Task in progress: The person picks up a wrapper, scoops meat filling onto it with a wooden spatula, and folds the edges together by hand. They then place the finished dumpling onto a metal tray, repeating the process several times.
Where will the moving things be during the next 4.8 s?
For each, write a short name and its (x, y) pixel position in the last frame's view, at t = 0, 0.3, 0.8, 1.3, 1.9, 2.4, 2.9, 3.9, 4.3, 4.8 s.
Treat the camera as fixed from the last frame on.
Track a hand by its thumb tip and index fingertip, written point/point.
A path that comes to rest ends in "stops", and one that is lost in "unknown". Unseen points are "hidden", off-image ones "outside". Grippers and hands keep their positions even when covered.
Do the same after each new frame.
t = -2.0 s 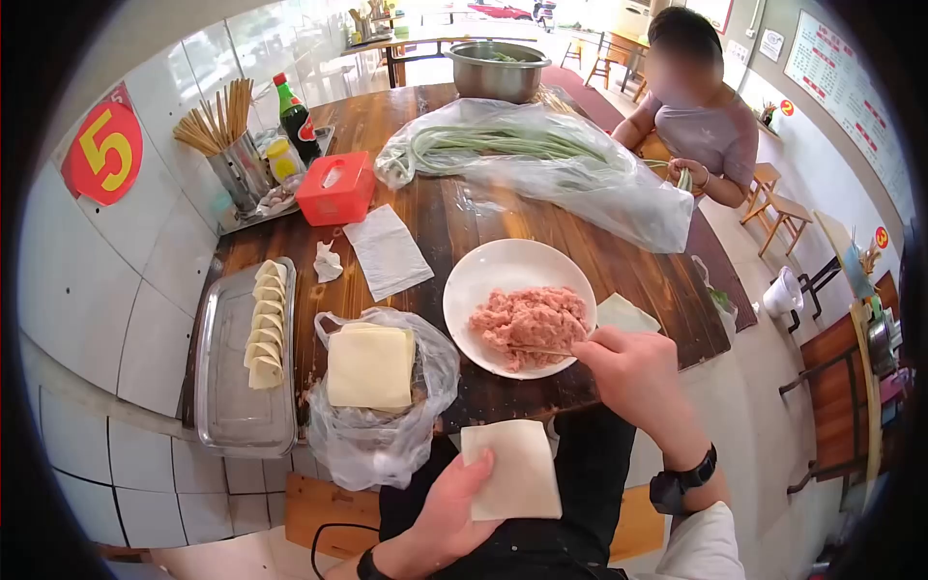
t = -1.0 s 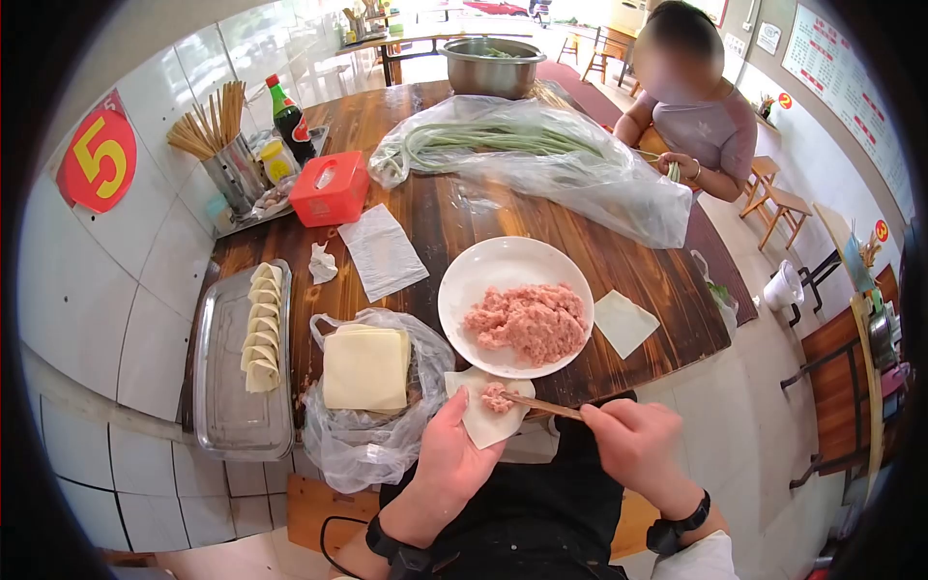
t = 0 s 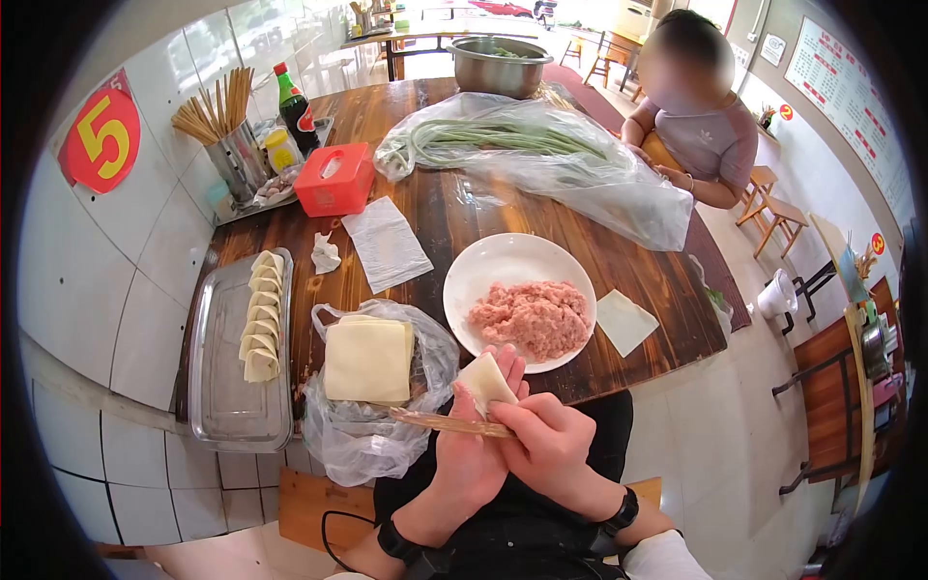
wooden spatula: (457, 425) (511, 400) (563, 341) (555, 360) (564, 355) (472, 405) (469, 402) (568, 345) (554, 354) (573, 367)
square dumpling wrapper: (486, 386) (480, 405) (487, 411) (492, 408) (493, 404) (502, 404) (503, 399) (265, 389) (260, 382) (258, 382)
left hand: (464, 379)/(488, 350) (467, 380)/(482, 352) (486, 387)/(499, 365) (492, 385)/(507, 361) (464, 382)/(483, 380) (504, 405)/(510, 389) (510, 407)/(519, 372) (254, 392)/(254, 363) (255, 381)/(233, 349) (387, 393)/(378, 379)
right hand: (499, 427)/(495, 407) (537, 412)/(542, 387) (588, 362)/(598, 357) (578, 376)/(593, 371) (523, 401)/(524, 390) (530, 405)/(537, 400) (522, 392)/(528, 388) (567, 392)/(576, 391) (560, 395)/(567, 393) (616, 382)/(609, 375)

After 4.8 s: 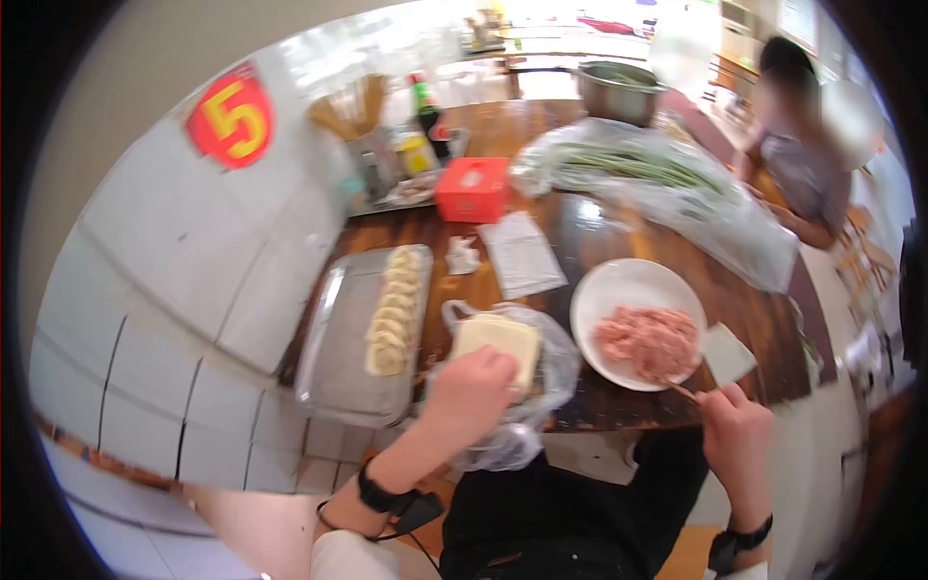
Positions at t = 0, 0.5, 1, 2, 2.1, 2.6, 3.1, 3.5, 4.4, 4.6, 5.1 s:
wooden spatula: (679, 389) (697, 378) (691, 387) (696, 387) (694, 386) (699, 387) (686, 383) (693, 362) (659, 413) (677, 421) (681, 357)
square dumpling wrapper: (497, 348) (501, 347) (499, 351) (495, 343) (493, 344) (451, 316) (567, 429) (600, 428) (614, 418) (606, 421) (614, 408)
left hand: (511, 390)/(507, 375) (507, 372)/(504, 369) (502, 377)/(496, 372) (495, 353)/(490, 352) (494, 355)/(489, 354) (425, 299)/(439, 292) (560, 418)/(581, 394) (587, 406)/(611, 400) (593, 392)/(620, 384) (587, 401)/(611, 391) (591, 391)/(617, 373)
right hand: (713, 407)/(708, 400) (728, 395)/(721, 389) (721, 398)/(719, 399) (720, 396)/(721, 395) (720, 396)/(720, 395) (724, 397)/(726, 397) (717, 394)/(719, 395) (717, 378)/(719, 378) (700, 434)/(693, 427) (718, 431)/(716, 427) (672, 399)/(669, 388)

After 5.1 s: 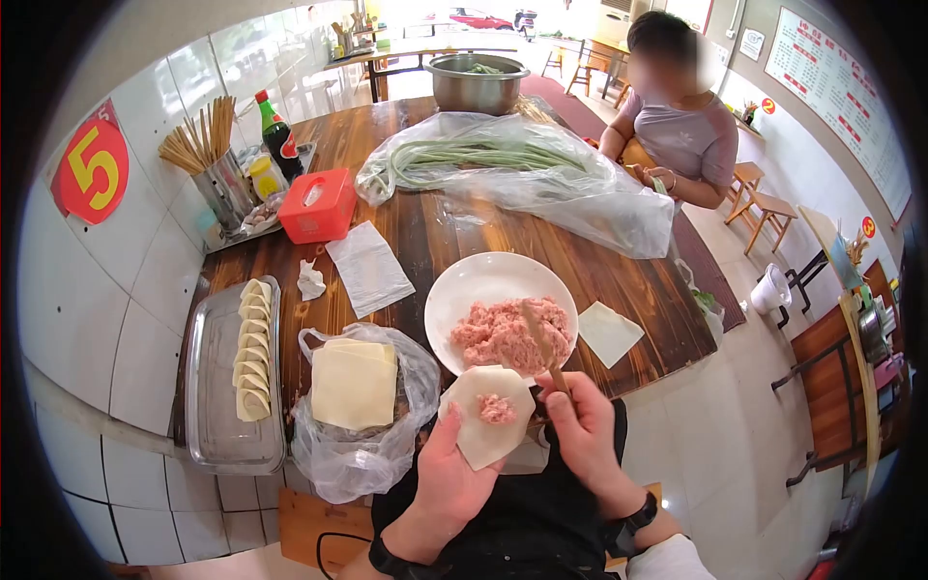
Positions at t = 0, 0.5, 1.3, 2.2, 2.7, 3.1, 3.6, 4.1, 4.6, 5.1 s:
wooden spatula: (547, 351) (540, 396) (538, 342) (489, 388) (504, 376) (541, 367) (449, 409) (448, 420) (523, 419) (562, 369)
square dumpling wrapper: (487, 415) (484, 404) (495, 397) (461, 414) (467, 412) (474, 417) (474, 418) (477, 420) (453, 453) (251, 421)
left hand: (453, 405)/(480, 379) (458, 386)/(480, 367) (461, 389)/(487, 354) (445, 393)/(459, 362) (455, 392)/(466, 364) (440, 402)/(460, 390) (479, 410)/(482, 403) (493, 421)/(493, 390) (453, 464)/(453, 415) (244, 427)/(238, 394)
right hand: (546, 396)/(541, 385) (576, 402)/(578, 398) (543, 384)/(533, 376) (522, 412)/(524, 384) (520, 414)/(521, 407) (499, 419)/(507, 413) (507, 417)/(514, 410) (510, 410)/(514, 404) (531, 437)/(535, 416) (559, 410)/(569, 412)

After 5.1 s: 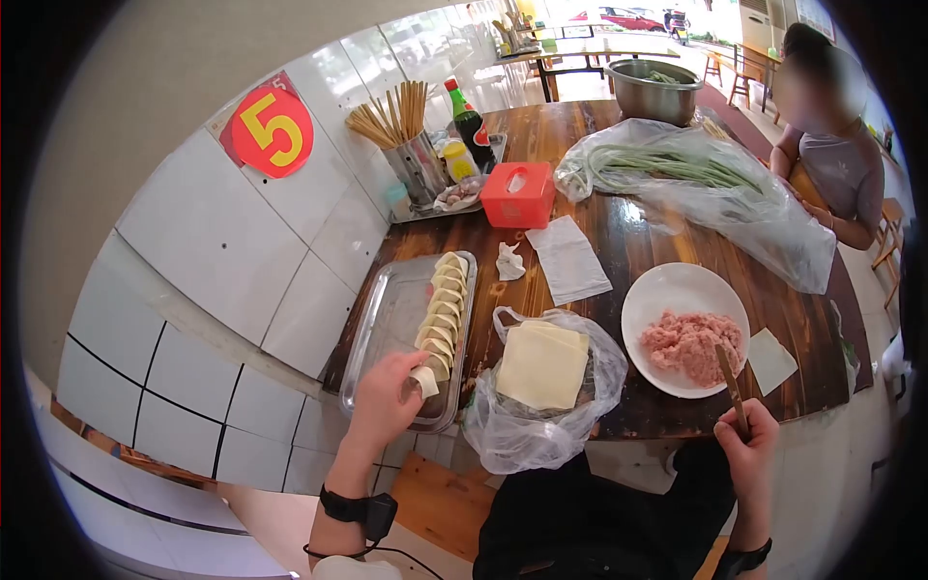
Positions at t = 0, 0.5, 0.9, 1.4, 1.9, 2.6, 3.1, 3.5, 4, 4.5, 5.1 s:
wooden spatula: (731, 386) (706, 391) (707, 393) (716, 382) (709, 382) (728, 382) (723, 372) (727, 380) (714, 379) (710, 380) (694, 421)
square dumpling wrapper: (541, 367) (541, 367) (541, 367) (541, 367) (546, 358) (616, 467) (650, 489) (631, 476) (635, 460) (629, 439) (648, 421)
left hand: (419, 385)/(424, 354) (426, 387)/(416, 351) (385, 315)/(391, 303) (464, 343)/(449, 320) (562, 392)/(556, 383) (595, 443)/(633, 404) (634, 470)/(665, 447) (624, 460)/(643, 441) (626, 453)/(642, 431) (610, 423)/(633, 411) (632, 394)/(658, 384)
right hand: (718, 425)/(727, 429) (700, 426)/(708, 426) (704, 427)/(712, 426) (734, 412)/(738, 406) (744, 408)/(745, 405) (746, 397)/(746, 396) (741, 380)/(744, 383) (747, 388)/(749, 392) (738, 385)/(741, 387) (741, 390)/(744, 390) (731, 444)/(725, 437)

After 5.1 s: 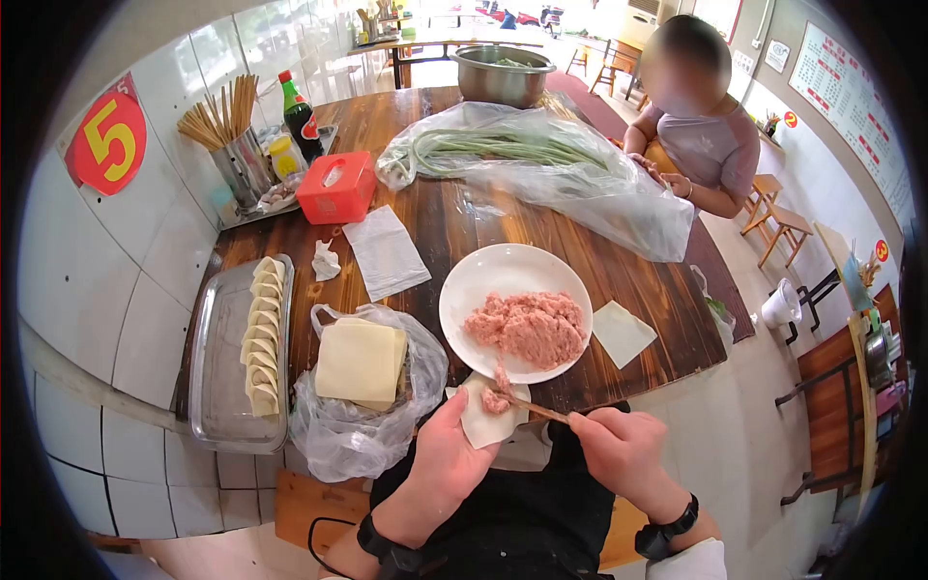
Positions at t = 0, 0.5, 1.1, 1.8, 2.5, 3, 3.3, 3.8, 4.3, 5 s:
wooden spatula: (536, 407) (541, 377) (548, 411) (511, 435) (522, 381) (524, 384) (542, 375) (460, 400) (462, 410) (496, 396)
square dumpling wrapper: (490, 410) (487, 416) (484, 424) (479, 407) (476, 420) (476, 416) (482, 416) (493, 413) (496, 423) (327, 449)
right hand: (587, 425)/(577, 420) (589, 389)/(591, 391) (588, 428)/(589, 414) (499, 433)/(501, 419) (554, 400)/(565, 390) (493, 437)/(504, 430) (511, 415)/(513, 403) (513, 412)/(522, 401) (520, 410)/(525, 403) (487, 441)/(491, 419)

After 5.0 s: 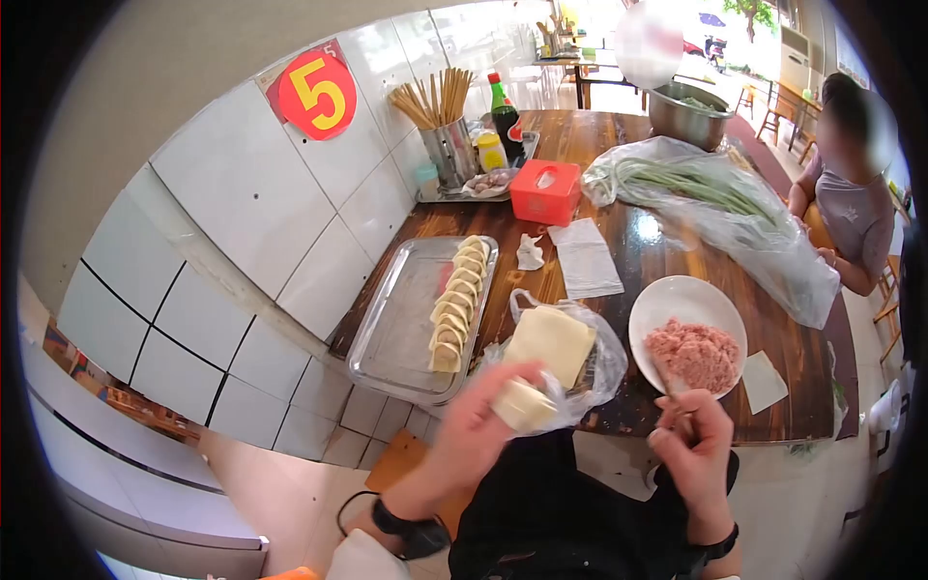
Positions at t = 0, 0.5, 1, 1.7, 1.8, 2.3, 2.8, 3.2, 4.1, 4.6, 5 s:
wooden spatula: (674, 396) (703, 393) (690, 400) (722, 386) (723, 384) (697, 407) (684, 405) (701, 397) (646, 401) (669, 431) (698, 407)
square dumpling wrapper: (523, 406) (436, 374) (437, 373) (633, 452) (646, 436) (645, 411) (651, 407) (650, 415) (655, 418) (562, 449) (433, 376)
left hand: (525, 405)/(538, 368) (430, 376)/(441, 353) (441, 372)/(440, 359) (636, 421)/(655, 421) (648, 412)/(666, 411) (648, 389)/(657, 385) (651, 387)/(664, 380) (647, 392)/(656, 386) (664, 421)/(670, 393) (564, 465)/(567, 408) (423, 380)/(441, 349)
right hand: (653, 433)/(664, 414) (685, 429)/(690, 428) (678, 436)/(682, 435) (745, 411)/(747, 412) (747, 412)/(750, 409) (723, 434)/(730, 425) (674, 436)/(687, 426) (666, 429)/(675, 426) (681, 412)/(688, 407) (654, 453)/(672, 436) (682, 440)/(691, 440)

